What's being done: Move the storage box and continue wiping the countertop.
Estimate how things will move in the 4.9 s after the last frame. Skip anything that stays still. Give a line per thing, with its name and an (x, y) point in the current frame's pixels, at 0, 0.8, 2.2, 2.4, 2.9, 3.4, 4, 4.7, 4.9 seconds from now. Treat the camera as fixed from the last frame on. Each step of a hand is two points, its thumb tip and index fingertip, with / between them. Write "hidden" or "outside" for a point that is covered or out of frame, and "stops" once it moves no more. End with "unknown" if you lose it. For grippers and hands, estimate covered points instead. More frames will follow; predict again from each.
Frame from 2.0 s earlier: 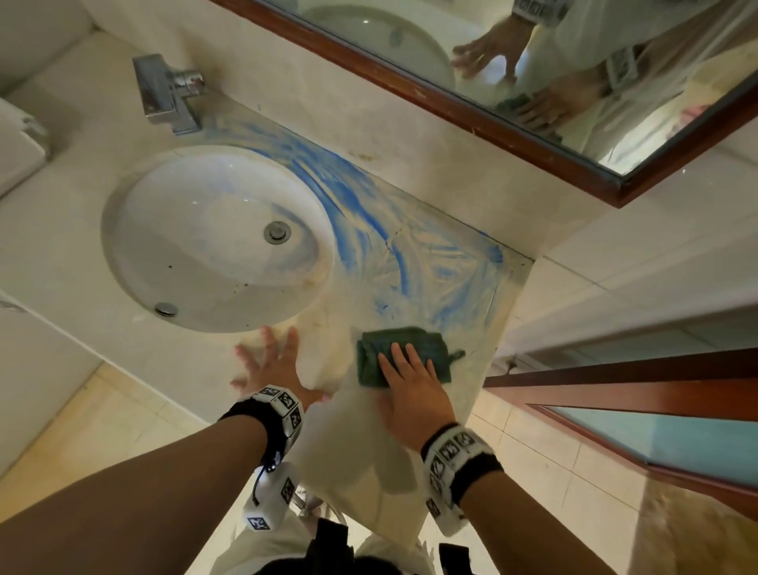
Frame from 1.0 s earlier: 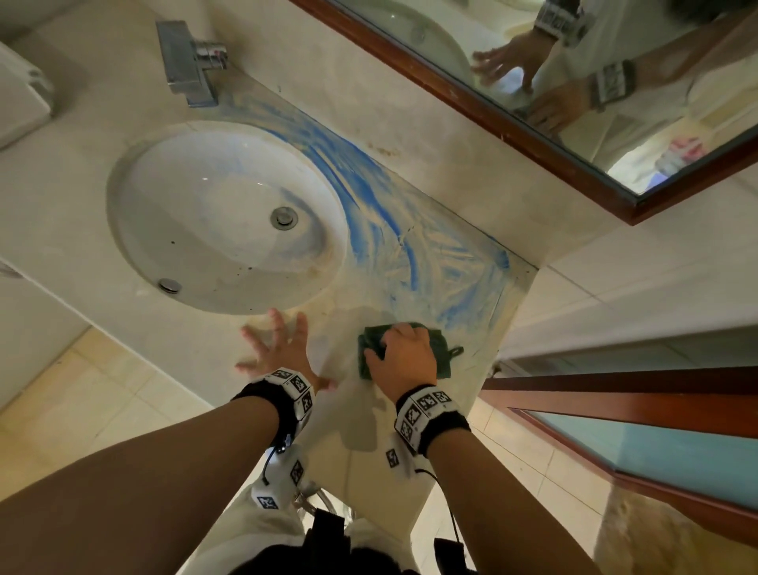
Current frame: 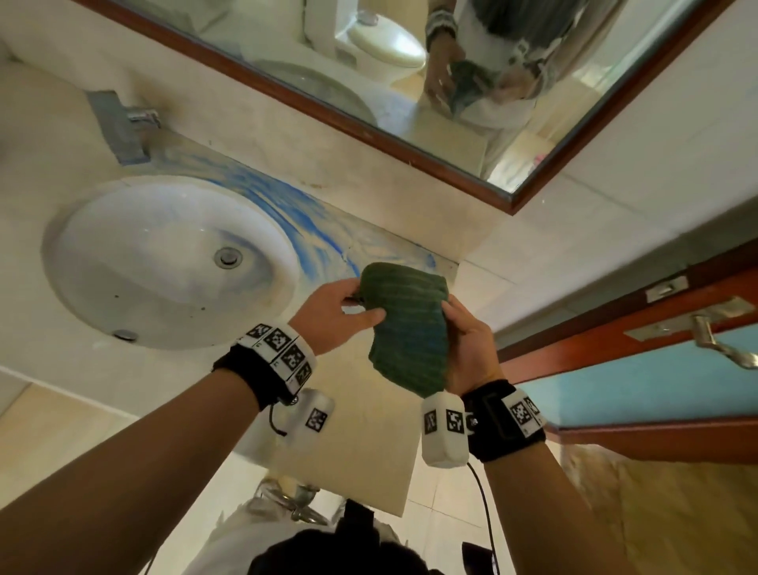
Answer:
dark green cleaning cloth: (406, 326) (351, 342) (361, 364) (358, 356) (387, 329) (409, 344) (399, 350) (399, 327) (407, 349)
left hand: (382, 311)/(380, 294) (343, 314)/(350, 312) (332, 351)/(323, 342) (328, 335)/(326, 333) (371, 316)/(370, 310) (398, 314)/(384, 324) (381, 347)/(378, 350) (346, 357)/(315, 312) (345, 372)/(299, 318)
right hand: (438, 304)/(421, 292) (370, 342)/(366, 342) (356, 388)/(365, 386) (373, 374)/(376, 374) (394, 341)/(403, 322) (420, 340)/(416, 336) (426, 370)/(417, 348) (402, 364)/(394, 338) (413, 385)/(403, 363)

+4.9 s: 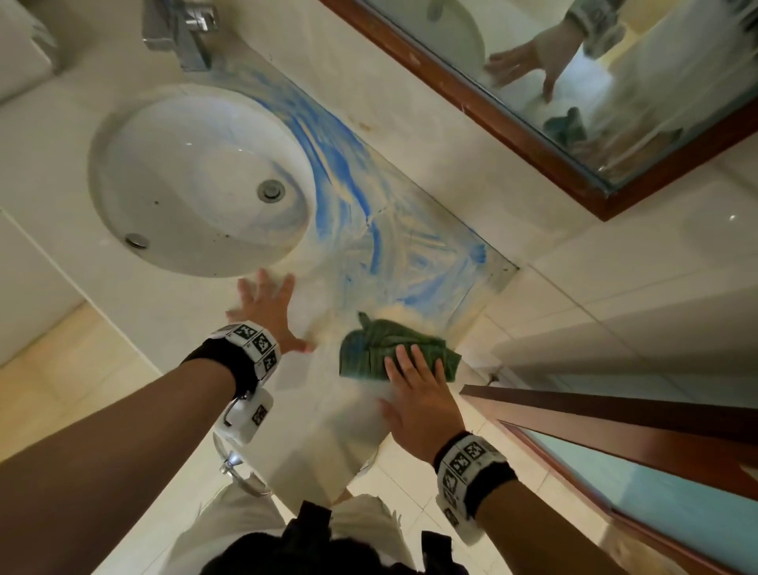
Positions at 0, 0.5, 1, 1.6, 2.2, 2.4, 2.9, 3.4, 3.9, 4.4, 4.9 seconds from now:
dark green cleaning cloth: (396, 352) (381, 345) (372, 310) (360, 327) (337, 313) (340, 326) (339, 319) (332, 280) (383, 316) (424, 310) (425, 320)
left hand: (314, 351)/(289, 275) (314, 351)/(291, 274) (313, 350)/(290, 273) (290, 361)/(276, 277) (285, 365)/(274, 277) (284, 366)/(273, 277) (285, 365)/(268, 277) (286, 364)/(267, 277) (290, 364)/(273, 278) (332, 358)/(291, 287) (334, 358)/(293, 284)
right hand: (380, 397)/(389, 365) (368, 397)/(375, 362) (370, 356)/(369, 328) (347, 373)/(355, 338) (320, 355)/(335, 322) (321, 363)/(337, 332) (319, 360)/(336, 327) (310, 317)/(328, 287) (369, 352)/(374, 327) (415, 343)/(417, 318) (423, 353)/(419, 333)

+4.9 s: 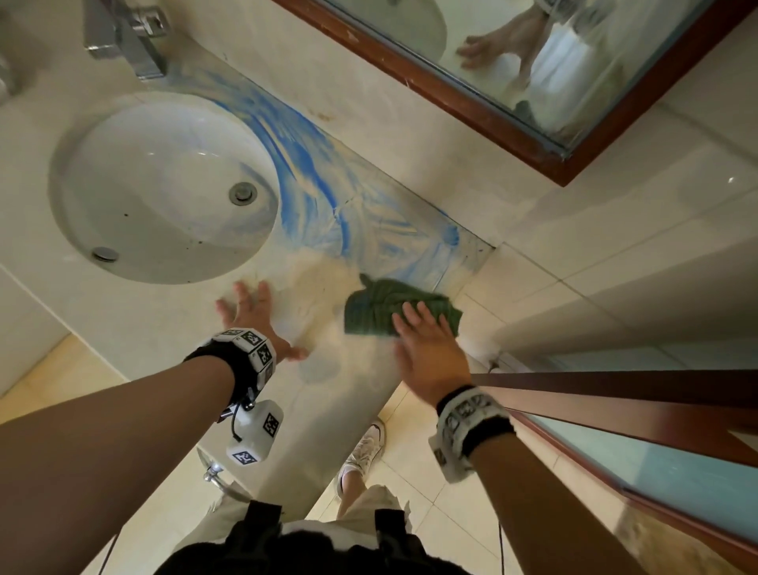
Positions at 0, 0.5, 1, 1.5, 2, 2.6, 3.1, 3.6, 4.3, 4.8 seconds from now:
dark green cleaning cloth: (399, 308) (404, 309) (438, 252) (419, 287) (408, 313) (424, 300) (433, 247) (443, 262) (429, 245) (432, 269)
right hand: (398, 342)/(395, 322) (377, 338)/(405, 314) (412, 274)/(442, 252) (394, 306)/(425, 290) (389, 336)/(414, 318) (408, 327)/(431, 299) (427, 270)/(442, 230) (441, 286)/(453, 247) (426, 267)/(442, 228) (425, 294)/(445, 262)

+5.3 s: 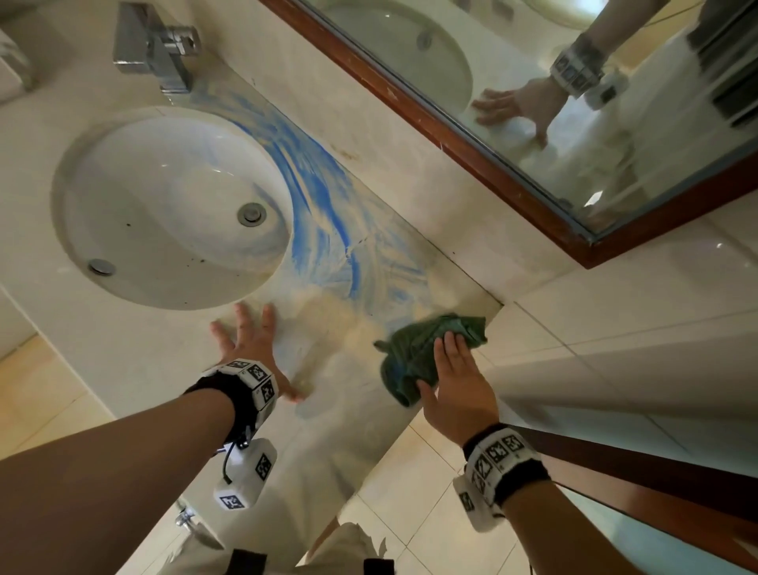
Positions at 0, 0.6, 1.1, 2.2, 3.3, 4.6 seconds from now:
dark green cleaning cloth: (428, 351) (386, 379) (374, 377) (349, 328) (327, 309) (279, 298)
left hand: (304, 402)/(270, 304) (304, 402)/(268, 303) (303, 400)/(268, 302) (306, 399)/(269, 303) (304, 401)/(270, 306) (275, 394)/(228, 312)
right hand: (421, 385)/(440, 351) (378, 422)/(399, 391) (364, 418)/(388, 390) (344, 359)/(363, 317) (324, 337)/(340, 288) (284, 327)/(285, 280)

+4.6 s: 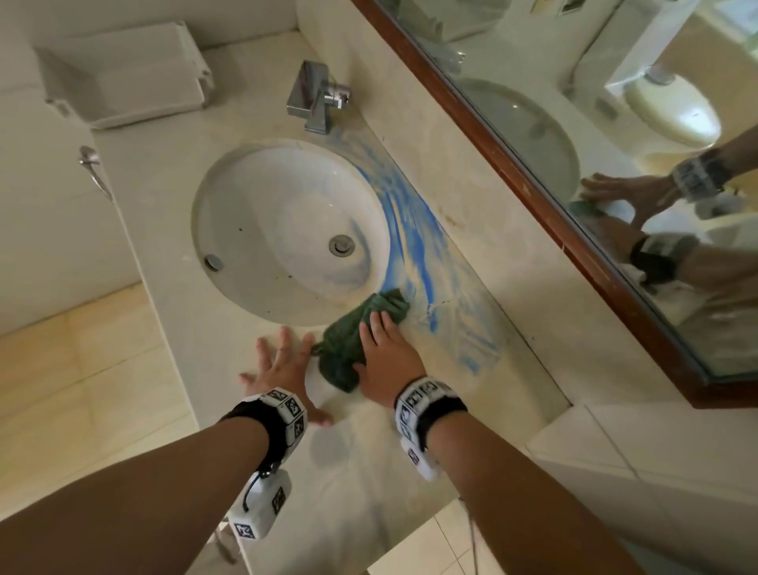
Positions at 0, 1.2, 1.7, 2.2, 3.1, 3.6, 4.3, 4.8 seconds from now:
dark green cleaning cloth: (359, 336) (419, 390) (423, 393) (457, 353) (483, 400) (477, 352) (468, 366) (438, 320)
left hand: (333, 427)/(310, 334) (335, 425)/(303, 333) (368, 418)/(336, 336) (398, 423)/(356, 336) stops
right hand: (357, 364)/(368, 320) (406, 414)/(427, 379) (416, 433)/(430, 396) (451, 370)/(464, 340) (480, 430)/(485, 412) (474, 375)/(486, 351) (471, 386)/(471, 365) (439, 337)/(447, 307)

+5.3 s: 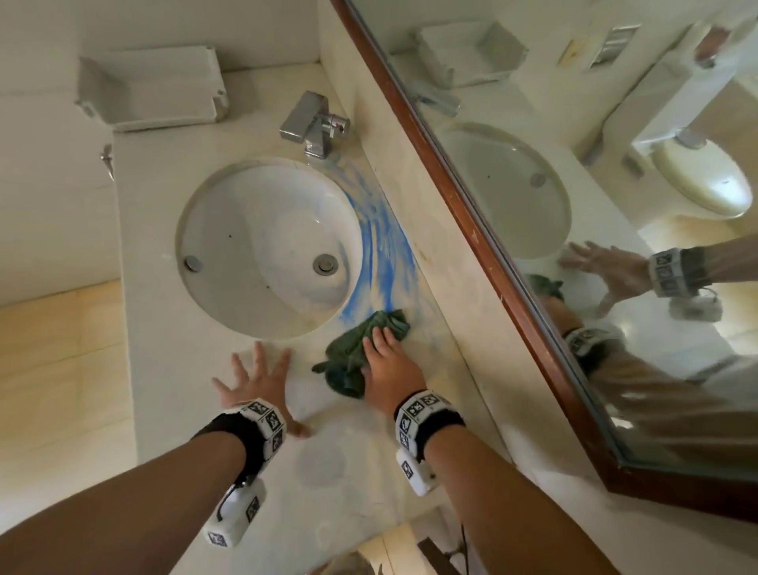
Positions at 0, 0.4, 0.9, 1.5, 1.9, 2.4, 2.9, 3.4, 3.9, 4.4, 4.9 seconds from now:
dark green cleaning cloth: (361, 350) (382, 392) (368, 375) (357, 375) (347, 341) (270, 432) (304, 377) (308, 353) (316, 328) (358, 296) (373, 273)
left hand: (312, 438)/(289, 347) (308, 437)/(287, 347) (308, 437)/(287, 348) (306, 435)/(286, 347) (280, 426)/(282, 351) (210, 391)/(257, 361) (246, 328)/(274, 319) (261, 231)/(282, 228) (274, 174)/(304, 149) (276, 177)/(304, 154) (284, 177)/(304, 146)
right hand: (366, 371)/(371, 342) (385, 425)/(393, 402) (374, 403)/(380, 388) (359, 429)/(366, 389) (344, 358)/(361, 327) (257, 452)/(293, 424) (286, 388)/(325, 372) (293, 352)/(326, 355) (299, 325)/(334, 327) (332, 306)/(368, 294) (351, 279)/(386, 271)

